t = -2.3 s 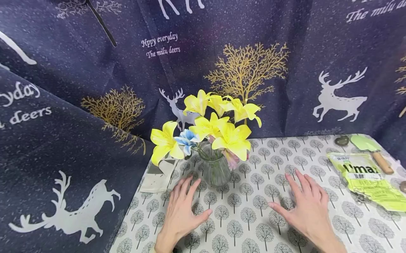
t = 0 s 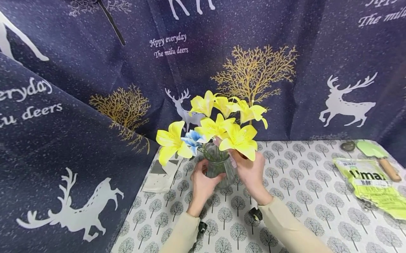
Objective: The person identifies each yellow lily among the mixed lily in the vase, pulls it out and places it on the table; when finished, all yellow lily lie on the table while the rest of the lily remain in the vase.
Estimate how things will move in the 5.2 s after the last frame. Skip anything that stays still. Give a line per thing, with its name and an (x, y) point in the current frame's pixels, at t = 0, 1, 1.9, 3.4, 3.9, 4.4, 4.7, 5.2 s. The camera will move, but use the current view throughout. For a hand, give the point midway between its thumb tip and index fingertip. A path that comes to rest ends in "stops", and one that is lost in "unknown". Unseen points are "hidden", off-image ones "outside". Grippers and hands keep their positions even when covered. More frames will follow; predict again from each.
yellow lily: (240, 141) (242, 141) (256, 143) (315, 127) (348, 126) (329, 134) (320, 140) (315, 144)
right hand: (231, 150) (233, 147) (246, 147) (288, 141) (329, 142) (323, 149) (320, 154) (318, 158)

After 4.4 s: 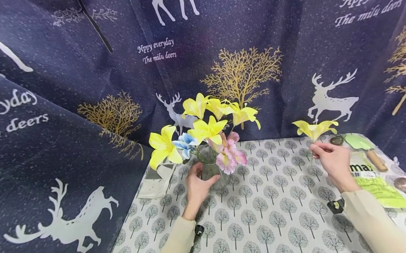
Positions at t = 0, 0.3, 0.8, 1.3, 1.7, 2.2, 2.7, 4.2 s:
yellow lily: (315, 130) (308, 136) (303, 140) (304, 139) stops
right hand: (312, 145) (309, 150) (308, 154) (309, 153) (308, 154) (301, 145) (269, 138) (229, 130)

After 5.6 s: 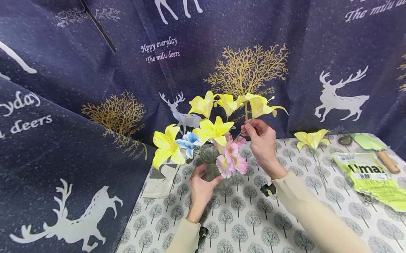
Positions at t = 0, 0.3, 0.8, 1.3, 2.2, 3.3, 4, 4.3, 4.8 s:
yellow lily: (260, 106) (267, 102) (289, 92) (314, 81) (366, 72) (292, 126) (287, 139) (287, 140) (284, 140)
right hand: (245, 124) (248, 120) (264, 109) (284, 100) (331, 98) (293, 142) (290, 154) (290, 154) (294, 152)

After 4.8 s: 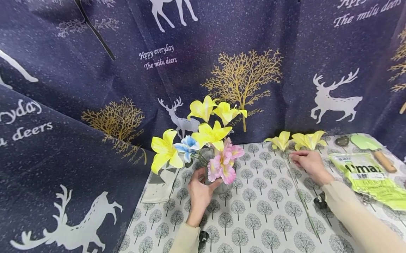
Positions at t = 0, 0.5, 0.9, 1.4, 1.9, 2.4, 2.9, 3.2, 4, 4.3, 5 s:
yellow lily: (226, 112) (226, 112) (226, 112) (226, 112) (227, 113) (231, 111) (243, 101) (251, 94) (289, 69) (307, 60) (279, 99)
right hand: (291, 154) (283, 138) (260, 132) (230, 130) (223, 134) (225, 131) (232, 122) (238, 116) (267, 96) (283, 91) (274, 122)

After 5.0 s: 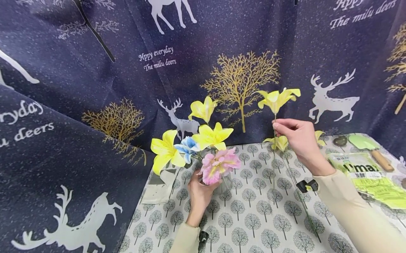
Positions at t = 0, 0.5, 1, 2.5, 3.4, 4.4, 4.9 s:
yellow lily: (277, 100) (262, 127) (255, 139) (247, 148) stops
right hand: (272, 123) (264, 145) (259, 156) (259, 147) (225, 145) (215, 150) (215, 151)

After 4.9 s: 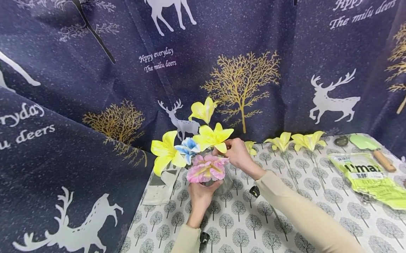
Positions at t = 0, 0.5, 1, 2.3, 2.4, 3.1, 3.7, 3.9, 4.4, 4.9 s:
yellow lily: (213, 137) (217, 133) (230, 125) (282, 101) (280, 105) (268, 144) (264, 153) (264, 153) (264, 154) (267, 153)
right hand: (215, 152) (218, 148) (225, 142) (269, 123) (271, 129) (272, 160) (271, 169) (272, 171) (272, 172) (275, 167)

